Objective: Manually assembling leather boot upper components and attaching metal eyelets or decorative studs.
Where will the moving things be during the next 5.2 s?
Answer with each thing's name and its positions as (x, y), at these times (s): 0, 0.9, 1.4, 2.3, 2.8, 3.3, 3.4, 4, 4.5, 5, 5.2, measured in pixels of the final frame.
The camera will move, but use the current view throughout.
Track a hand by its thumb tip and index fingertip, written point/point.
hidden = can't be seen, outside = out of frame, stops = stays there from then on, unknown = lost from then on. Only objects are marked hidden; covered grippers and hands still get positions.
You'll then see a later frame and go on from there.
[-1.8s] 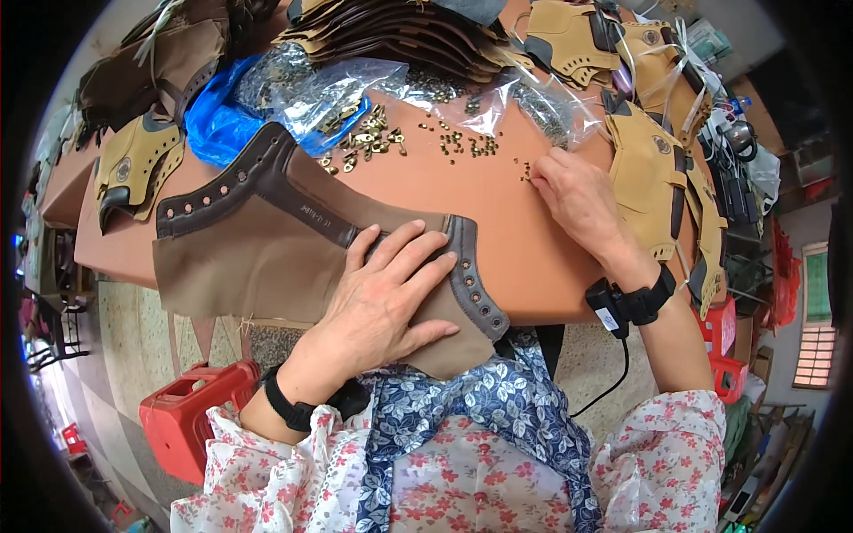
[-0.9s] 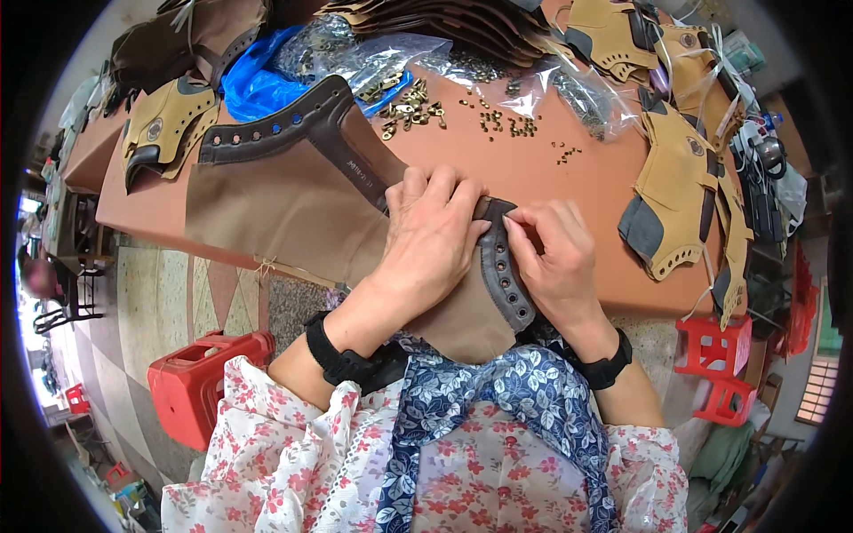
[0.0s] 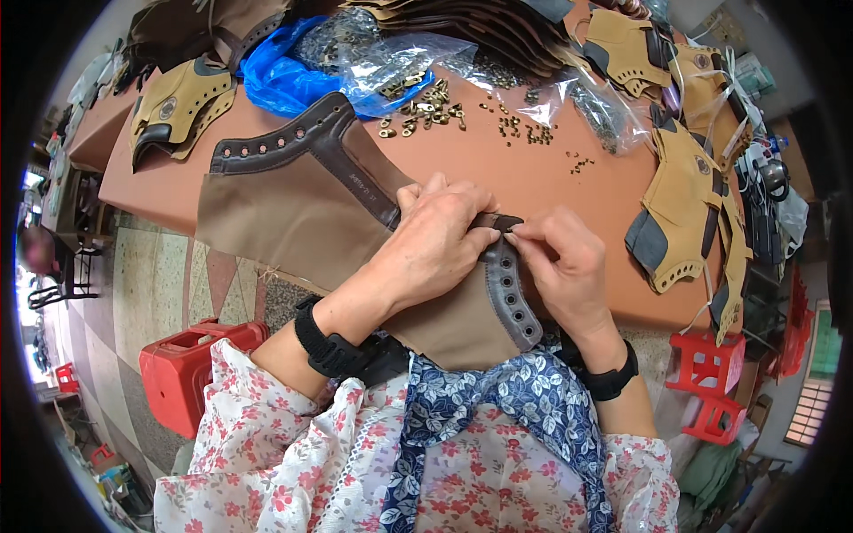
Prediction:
small brass rivet: hidden hidden (576, 171) (509, 247) (509, 244) (453, 297) (453, 297) (458, 275) (568, 244) (566, 239) (567, 235)
left hand: (489, 234)/(485, 221) (489, 238)/(490, 218) (487, 238)/(485, 221) (494, 229)/(489, 214) (494, 229)/(490, 216) (483, 214)/(494, 194) (477, 205)/(491, 188) (475, 191)/(495, 183) (491, 240)/(500, 204) (485, 245)/(497, 207) (485, 244)/(496, 209)
right hand: (518, 238)/(524, 234) (541, 219)/(544, 221) (583, 174)/(586, 173) (515, 255)/(526, 252) (516, 250)/(522, 244) (507, 262)/(511, 255) (508, 261)/(511, 254) (466, 281)/(467, 275) (576, 245)/(582, 245) (579, 250)/(582, 243) (573, 245)/(578, 237)

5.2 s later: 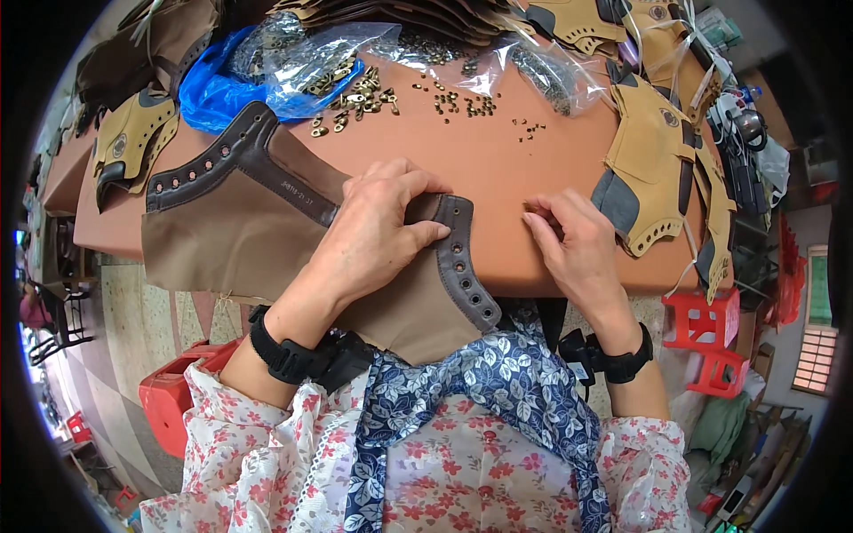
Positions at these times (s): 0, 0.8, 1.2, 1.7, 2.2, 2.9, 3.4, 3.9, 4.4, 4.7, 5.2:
small brass rivet: (525, 208) (536, 211) (534, 216) (455, 231) (458, 228) hidden hidden hidden hidden hidden hidden
left hand: (435, 230)/(441, 191) (433, 230)/(439, 194) (436, 228)/(435, 198) (435, 221)/(434, 193) (434, 221)/(435, 193) (432, 224)/(430, 203) (434, 220)/(435, 204) (435, 225)/(434, 207) (435, 219)/(436, 202) (437, 217)/(439, 200) (437, 211)/(436, 197)
right hand: (532, 217)/(537, 208) (547, 217)/(544, 209) (538, 221)/(543, 220) (468, 236)/(473, 232) (466, 235)/(475, 233) (463, 229)/(467, 220) (457, 232)/(451, 225) (462, 228)/(461, 222) (460, 228)/(462, 223) (461, 226)/(466, 224) (469, 228)/(477, 203)

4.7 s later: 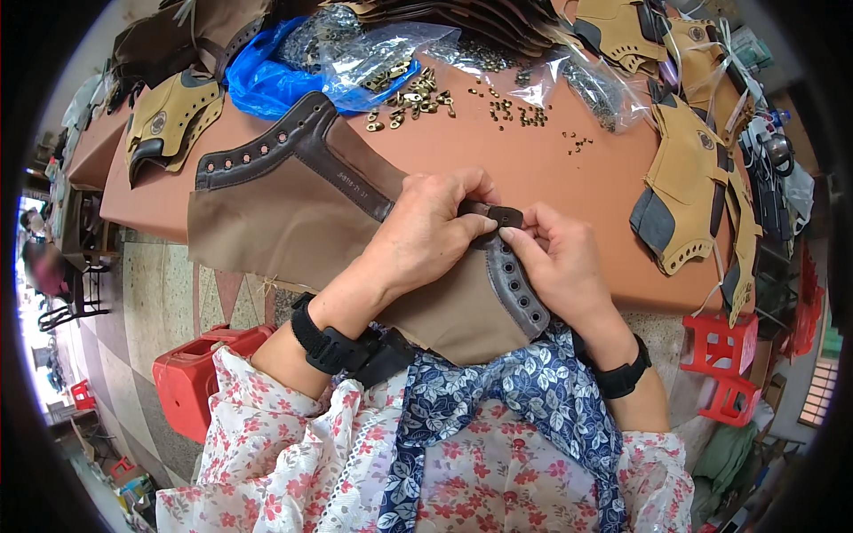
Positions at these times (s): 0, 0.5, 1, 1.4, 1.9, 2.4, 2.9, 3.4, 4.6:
right hand: (507, 232)/(511, 231) (515, 234)/(525, 210) (513, 237)/(516, 229) (510, 232)/(510, 223) (510, 235)/(508, 230) (508, 230)/(509, 228) (507, 237)/(508, 235) stops

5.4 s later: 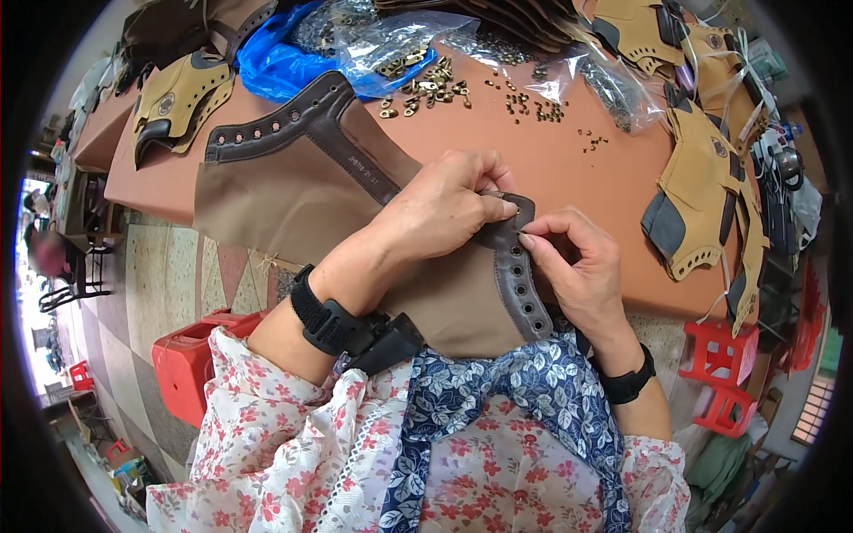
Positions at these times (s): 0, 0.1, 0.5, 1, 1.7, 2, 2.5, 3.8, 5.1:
tan leather boot upper with brown lining: (369, 220) (370, 220) (368, 220) (368, 221) (370, 219) (373, 224) (389, 241) (439, 180) (530, 227)
left hand: (504, 207)/(503, 200) (506, 208)/(505, 198) (506, 211)/(506, 198) (507, 212)/(509, 196) (510, 208)/(512, 193) (464, 211)/(474, 174) (273, 166)/(261, 129) (307, 217)/(301, 216) (429, 355)/(443, 371)
right hand: (529, 239)/(531, 233) (530, 240)/(530, 232) (525, 238)/(526, 234) (520, 227)/(522, 214) (524, 231)/(523, 230) (521, 236)/(526, 238) (530, 232)/(527, 234) (614, 246)/(628, 227) (658, 264)/(616, 234)

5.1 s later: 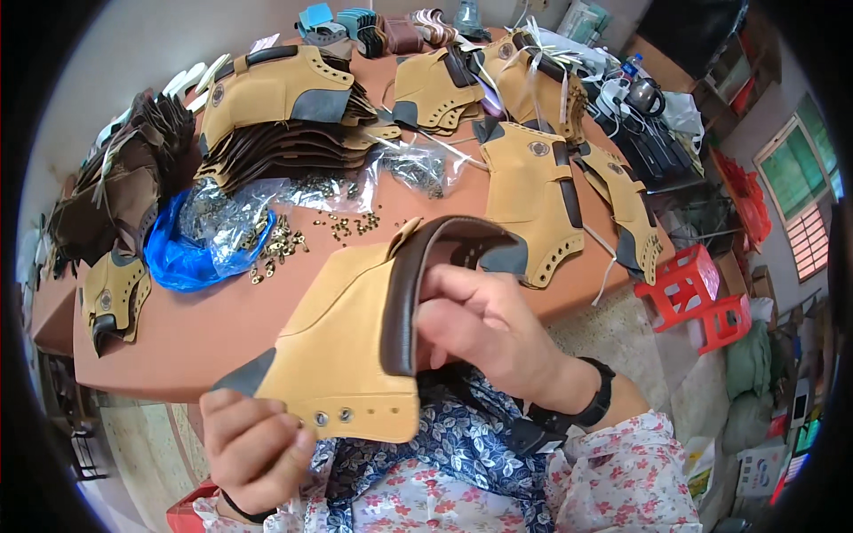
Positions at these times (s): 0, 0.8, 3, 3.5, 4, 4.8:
tan leather boot upper with brown lining: (367, 326) (540, 176) (540, 193) stops
tan leather boot upper with brown lining: (435, 91) (435, 91) (435, 56) (346, 211) (322, 317) (284, 338)
left hand: (314, 435)/(309, 438) (332, 349)/(326, 313) unknown
right hand: (402, 327)/(390, 314) (621, 157)/(615, 138) (494, 38)/(488, 36) (442, 156)/(428, 131) (428, 290)/(427, 249) (402, 349)/(398, 344)

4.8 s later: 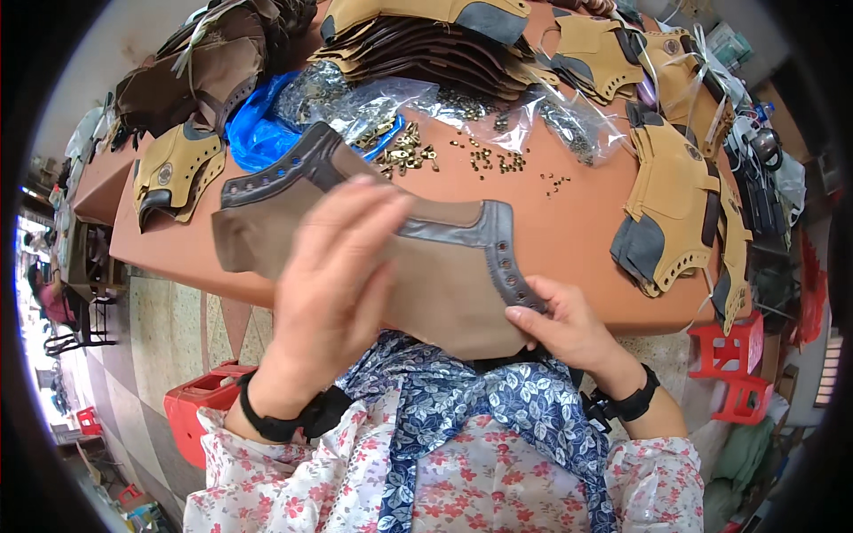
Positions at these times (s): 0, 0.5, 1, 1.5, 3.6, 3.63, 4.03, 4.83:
tan leather boot upper with brown lining: (380, 260) (363, 249) (359, 250) stops
small brass rivet: hidden hidden (551, 191) (559, 224) (495, 229) stops
left hand: (378, 260)/(388, 195) (460, 262)/(464, 205) (463, 259)/(464, 205) (465, 258)/(467, 212) (472, 258)/(475, 215) (472, 258)/(475, 216) (473, 257)/(476, 215) (472, 256)/(476, 229)
right hand: (509, 310)/(500, 302) (575, 206)/(574, 199) (559, 191)/(562, 187) (563, 227)/(569, 225) (502, 237)/(509, 234) (503, 236)/(509, 234) (502, 239)/(509, 235) (494, 235)/(502, 234)

